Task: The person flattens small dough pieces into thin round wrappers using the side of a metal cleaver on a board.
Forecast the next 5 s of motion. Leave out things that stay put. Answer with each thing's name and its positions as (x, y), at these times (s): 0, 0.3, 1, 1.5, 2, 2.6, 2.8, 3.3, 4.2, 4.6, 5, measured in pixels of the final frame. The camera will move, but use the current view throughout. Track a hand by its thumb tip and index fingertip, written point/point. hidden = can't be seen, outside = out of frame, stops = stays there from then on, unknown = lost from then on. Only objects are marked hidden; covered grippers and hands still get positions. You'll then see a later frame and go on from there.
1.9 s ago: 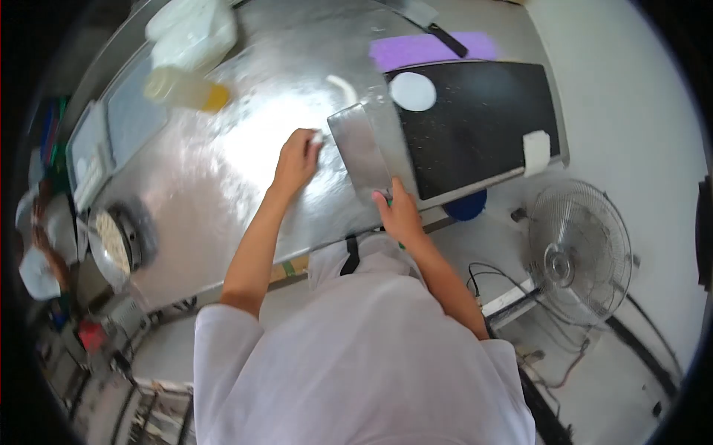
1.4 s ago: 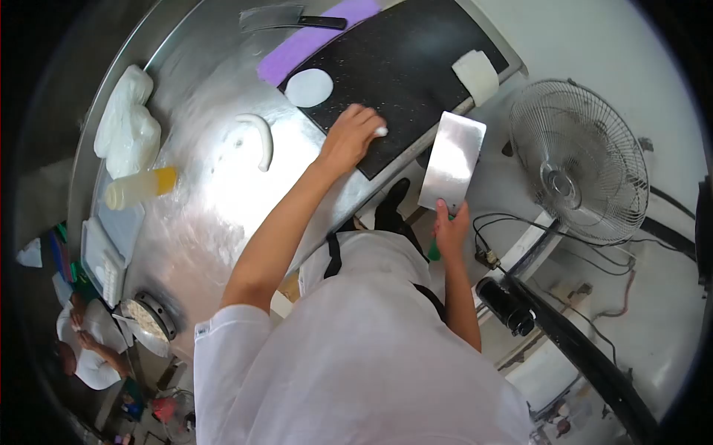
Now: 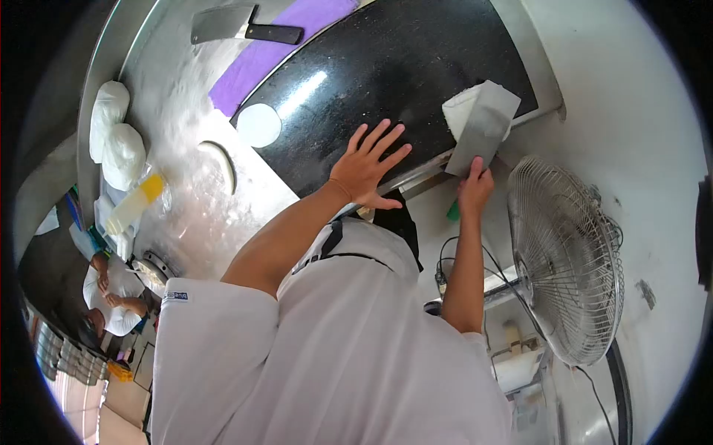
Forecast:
green-handled metal cleaver: (479, 137) (464, 146) (354, 204) (373, 165) (374, 165) (376, 168) (371, 182) (378, 177) (385, 173) (388, 174) (388, 168)
left hand: (399, 205)/(407, 147) (396, 202)/(398, 167) (377, 191)/(369, 143) (397, 165)/(415, 123) (396, 167)/(425, 131) (394, 172)/(430, 143) (386, 195)/(425, 170) (392, 186)/(426, 156) (406, 183)/(426, 130) (417, 181)/(436, 127) (415, 176)/(440, 125)
right hand: (476, 155)/(469, 171) (458, 163)/(450, 179) (355, 220)/(370, 217) (372, 197)/(401, 181) (368, 197)/(402, 179) (362, 202)/(396, 184) (360, 216)/(394, 203) (372, 213)/(400, 195) (387, 208)/(413, 185) (387, 205)/(416, 182) (392, 196)/(419, 174)

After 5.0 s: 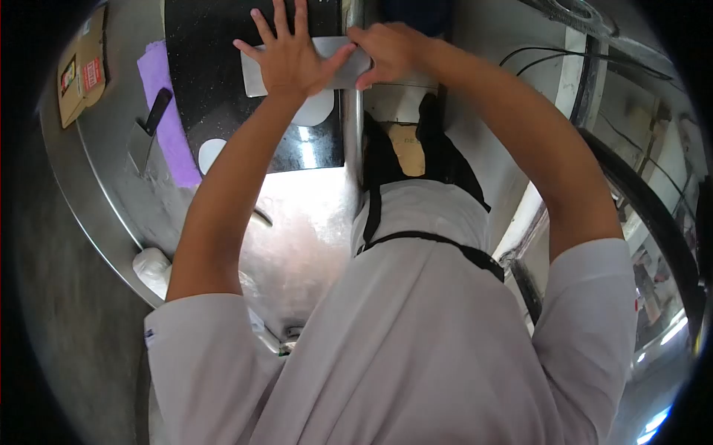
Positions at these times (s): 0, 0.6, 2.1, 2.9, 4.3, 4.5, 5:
green-handled metal cleaver: (321, 63) (316, 37) hidden (399, 79) (303, 115) (286, 153) (288, 194)
thin round white wrapper: (213, 157) (213, 157) (213, 157) (213, 157) (231, 208) (235, 311) hidden
white dough piece / wrapper: (313, 106) (313, 106) (313, 106) (246, 121) (226, 222) (235, 318) hidden
left hand: (348, 40)/outside (337, 14)/outside unknown
right hand: (362, 78)/(358, 38) (347, 53)/(350, 16) unknown

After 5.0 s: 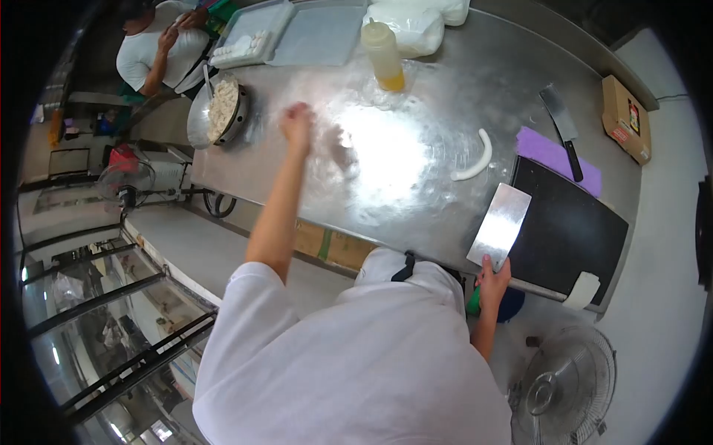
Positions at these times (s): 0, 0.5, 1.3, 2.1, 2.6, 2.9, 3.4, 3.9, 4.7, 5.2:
green-handled metal cleaver: (497, 234) (486, 205) (520, 295) (576, 307) (581, 305) (561, 322) (520, 287) (542, 271) (532, 270) (535, 275)
white dough piece / wrapper: hidden hidden (533, 251) hidden hidden hidden (533, 271) stops
left hand: (304, 107)/(302, 104) (450, 181)/(460, 174) (525, 250)/(529, 247) (541, 288)/(562, 259) (541, 302)/(561, 273) (558, 286)/(576, 260) (567, 263)/(576, 232) (548, 281)/(578, 268) (529, 289)/(562, 283) (531, 291)/(563, 290)
right hand: (487, 255)/(492, 252) (489, 239)/(498, 234) (500, 305)/(505, 305) (567, 315)/(562, 312) (574, 307)/(564, 308) (554, 327)/(541, 333) (508, 302)/(508, 301) (520, 288)/(536, 289) (511, 286)/(526, 289) (512, 286)/(526, 290)

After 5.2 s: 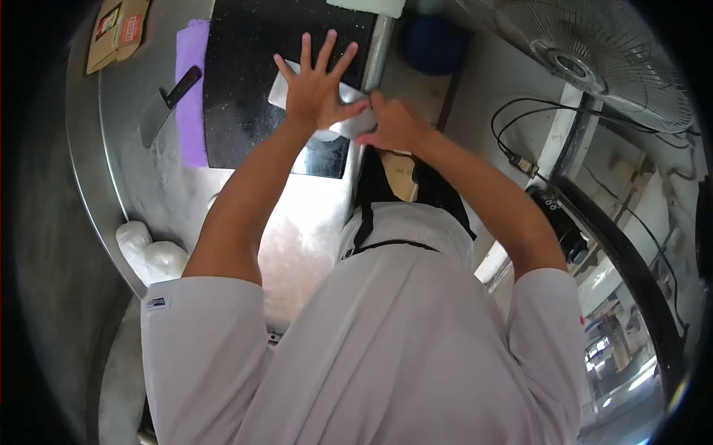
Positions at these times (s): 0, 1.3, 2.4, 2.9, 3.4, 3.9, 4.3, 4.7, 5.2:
green-handled metal cleaver: (338, 106) (344, 91) (334, 63) (338, 70) (374, 80) (366, 164) (376, 103) (318, 139) (274, 218)
long white dough rope: (213, 200) (213, 200) (213, 200) (213, 200) (213, 200) (213, 200) (213, 200) (229, 206) (242, 218)
white dough piece / wrapper: (326, 130) (326, 130) (326, 130) (326, 130) (326, 130) (310, 128) (230, 147) stops
left hand: (367, 99)/(356, 44) (373, 82)/(330, 30) (352, 57)/outside (359, 53)/outside (320, 107)/(346, 72) (296, 110)/(292, 109) (221, 163)/(213, 160) (248, 211)/(240, 213) (264, 237)/(255, 235)
right hand: (358, 141)/(370, 101) (383, 116)/(375, 79) (358, 96)/(365, 59) (360, 90)/(374, 51) (363, 72)/(371, 50) (390, 189)/(396, 163) (404, 130)/(402, 108) (356, 148)/(349, 125) (304, 218)/(292, 206)

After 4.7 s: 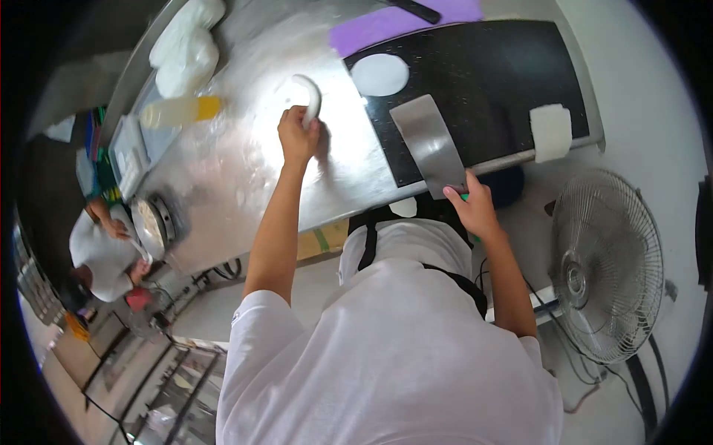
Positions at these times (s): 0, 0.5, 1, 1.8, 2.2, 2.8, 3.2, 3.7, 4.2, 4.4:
green-handled metal cleaver: (432, 154) (332, 149) (342, 145) (555, 189) (566, 135) (541, 177) (465, 188) (459, 151) (464, 153) (473, 142)
long white dough rope: (313, 97) (305, 115) (313, 99) stops
white dough piece / wrapper: hidden hidden (294, 143) hidden hidden hidden (449, 154) stops
left hand: (315, 119)/(308, 111) (294, 148)/(292, 137) (300, 143)/(291, 139) (489, 155)/(492, 112) (487, 173)/(492, 120) (498, 155)/(499, 109) (497, 124)/(486, 74) (472, 167)/(502, 128) (475, 174)/(511, 141) (483, 162)/(519, 129)
right hand: (447, 189)/(456, 173) (356, 178)/(362, 161) (341, 179)/(359, 170) (534, 209)/(533, 207) (555, 155)/(549, 165) (530, 189)/(524, 205) (453, 215)/(455, 220) (445, 187)/(470, 180) (448, 188)/(475, 182) (454, 177)/(483, 172)

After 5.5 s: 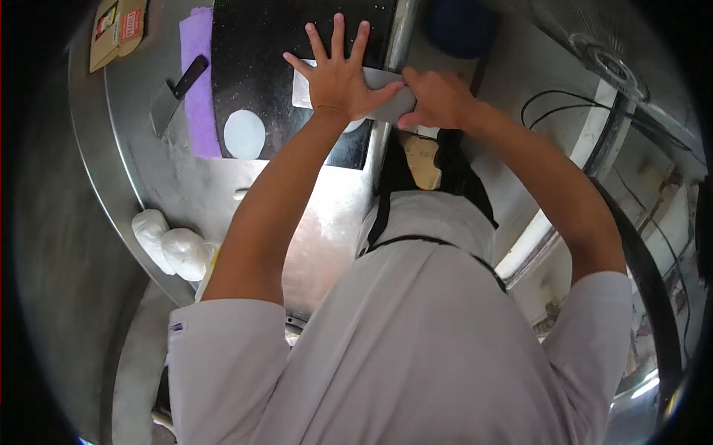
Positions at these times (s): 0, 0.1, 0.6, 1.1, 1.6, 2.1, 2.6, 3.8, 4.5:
green-handled metal cleaver: (368, 91) (367, 80) (361, 64) (361, 44) (345, 55) hidden hidden (381, 107) (279, 198)
long white dough rope: (241, 195) (241, 195) (241, 195) (241, 195) (241, 195) (241, 195) (241, 195) (241, 195) (248, 211)
white dough piece / wrapper: (351, 119) (351, 119) (351, 119) (351, 119) (351, 119) (351, 119) (351, 119) (236, 147) (230, 166)
left hand: (400, 83)/(366, 22) (399, 68)/(359, 7) (385, 53)/outside (390, 35)/outside (363, 56)/outside unknown
right hand: (403, 118)/(407, 78) (405, 105)/(409, 67) (400, 89)/(398, 46) (399, 68)/(396, 28) (371, 89)/(380, 43) unknown

